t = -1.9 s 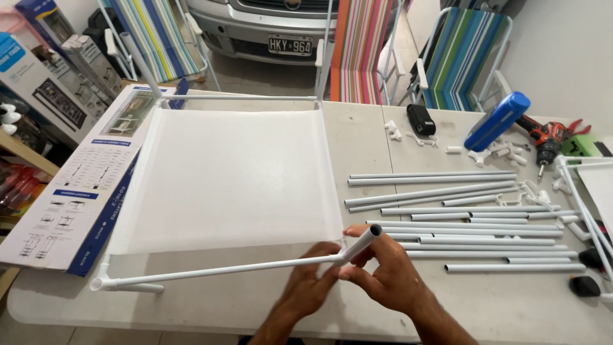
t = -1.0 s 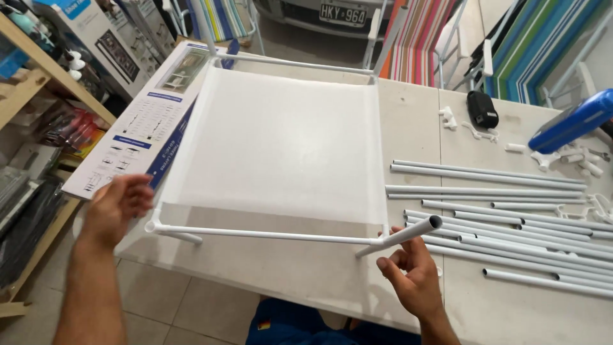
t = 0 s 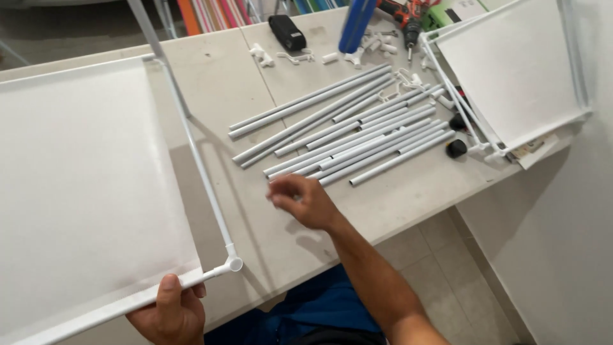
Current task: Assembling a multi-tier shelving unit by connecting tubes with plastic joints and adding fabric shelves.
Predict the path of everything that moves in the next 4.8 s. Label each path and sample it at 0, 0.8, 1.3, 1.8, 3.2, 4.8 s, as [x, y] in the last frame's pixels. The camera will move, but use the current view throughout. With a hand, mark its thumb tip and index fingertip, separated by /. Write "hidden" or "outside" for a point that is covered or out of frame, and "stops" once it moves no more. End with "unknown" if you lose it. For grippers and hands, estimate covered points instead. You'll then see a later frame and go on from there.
white fabric shelf with tube legs: [77, 196] [45, 189] outside outside [150, 171] hidden
short white tube: [421, 143] [421, 143] [409, 153] [234, 255] [261, 224] [257, 198]
left hand: [172, 277]/[137, 258] [196, 259]/[202, 261] [219, 244]/[244, 246] [278, 232]/[278, 225] [265, 243]/[264, 227] [243, 325]/[248, 298]
right hand: [273, 196]/[269, 187] [413, 160]/[405, 147] [411, 159]/[406, 153] [306, 237]/[311, 207] [517, 140]/[526, 150] unknown

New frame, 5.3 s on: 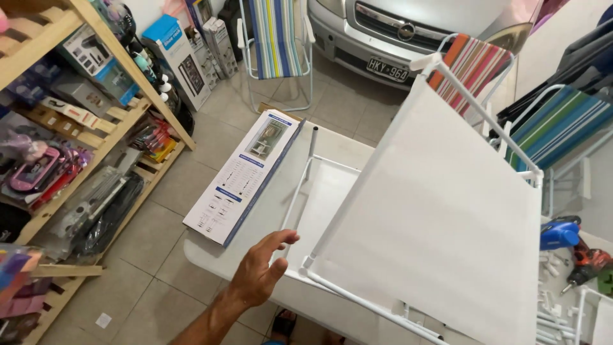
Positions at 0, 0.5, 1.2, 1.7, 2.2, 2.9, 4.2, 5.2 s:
white fabric shelf with tube legs: [324, 196] [324, 196] [324, 196] [324, 196] [324, 196] [324, 196] [318, 289] [321, 284]
white fabric shelf with corner joints: hidden [429, 219] [435, 277] [405, 234] [372, 212] [394, 183] [359, 209] [357, 204]
left hand: [283, 261]/[298, 235] [322, 250]/[311, 234] [319, 195]/[303, 216] [285, 207]/[274, 223] [262, 211]/[253, 228] [232, 240]/[272, 237] [245, 253]/[276, 267] [266, 261]/[266, 276]

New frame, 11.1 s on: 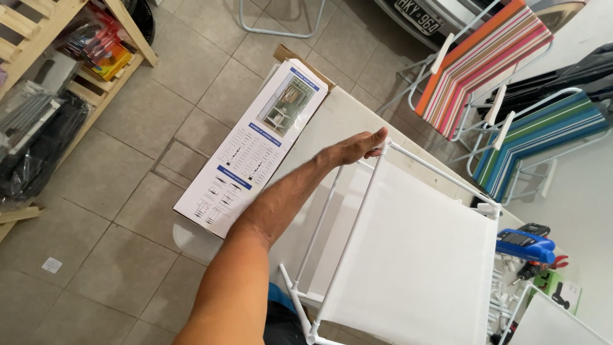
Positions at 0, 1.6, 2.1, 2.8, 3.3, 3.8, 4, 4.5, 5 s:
white fabric shelf with tube legs: [337, 240] [337, 240] [337, 240] [394, 270] [425, 283] [447, 292] [442, 288] [439, 289] [436, 286]
white fabric shelf with corner joints: [417, 257] [411, 254] [412, 257] [401, 265] [417, 273] [405, 272] [419, 280] [460, 296] [458, 291]
left hand: [386, 129]/[369, 157] [396, 136]/[387, 149] [401, 139]/[384, 154] [396, 138]/[382, 150] [444, 173]/[435, 155] [485, 225]/[463, 203] [484, 219]/[469, 205] [508, 216]/[493, 212] [503, 213]/[491, 210]

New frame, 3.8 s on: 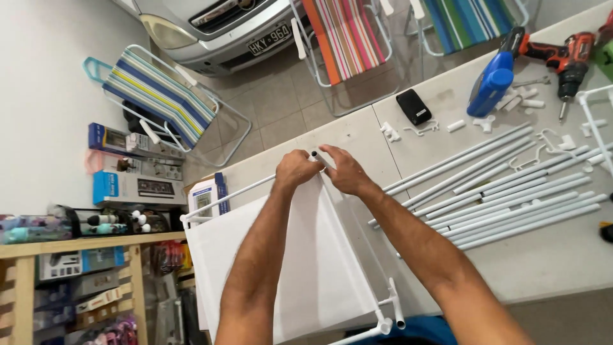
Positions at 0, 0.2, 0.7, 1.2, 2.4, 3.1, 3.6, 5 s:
white fabric shelf with tube legs: [354, 244] [351, 244] [345, 249] [341, 249] [349, 248] [337, 233] [244, 295] outside
short white tube: [397, 312] [397, 313] [396, 312] [392, 312] [388, 312] [374, 303] [272, 344] outside
white fabric shelf with corner joints: [283, 268] [279, 271] [286, 265] [287, 261] [283, 264] [288, 247] [156, 322] outside
left hand: [325, 163]/[310, 161] [315, 163]/[307, 161] [305, 152]/[304, 156] [304, 152]/[304, 155] [312, 156]/[305, 155] [391, 340]/[367, 298] outside outside
right hand: [325, 170]/[320, 149] [314, 163]/[310, 159] [313, 163]/[312, 162] [311, 167]/[311, 168] [322, 180]/[323, 160] [371, 312]/[363, 303] outside/[257, 344] outside

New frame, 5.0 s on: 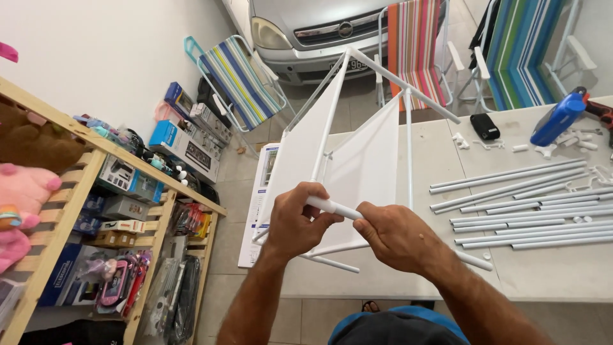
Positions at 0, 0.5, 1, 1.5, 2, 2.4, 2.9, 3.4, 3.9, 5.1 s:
white fabric shelf with tube legs: [364, 172] [361, 178] [356, 167] [360, 169] [380, 177] [383, 188] [347, 230] [359, 231] [360, 228] [329, 213]
short white tube: [369, 220] [365, 212] [358, 207] [358, 210] [342, 239] [373, 263] [417, 266] [436, 273] [454, 244] [352, 266]
white fabric shelf with corner joints: [306, 153] [304, 154] [301, 146] [305, 146] [318, 142] [323, 151] [345, 182] [366, 187] [366, 167] [393, 206]
left hand: [343, 213]/[327, 198] [338, 208]/[322, 190] [334, 206]/[317, 193] [339, 208]/[324, 196] [296, 209]/[292, 216] [353, 240]/[338, 242] [393, 267]/[395, 246] [286, 234]/[283, 227] [289, 218]/[293, 228] [413, 282]/[397, 277]
right hand: [356, 215]/[365, 230] [354, 208]/[360, 223] [347, 205]/[360, 218] [343, 209]/[354, 217] [402, 236]/[394, 226] [403, 264]/[387, 271] [413, 258]/[414, 263] [426, 259]/[422, 267] [532, 226]/[512, 226] [426, 249]/[418, 234]

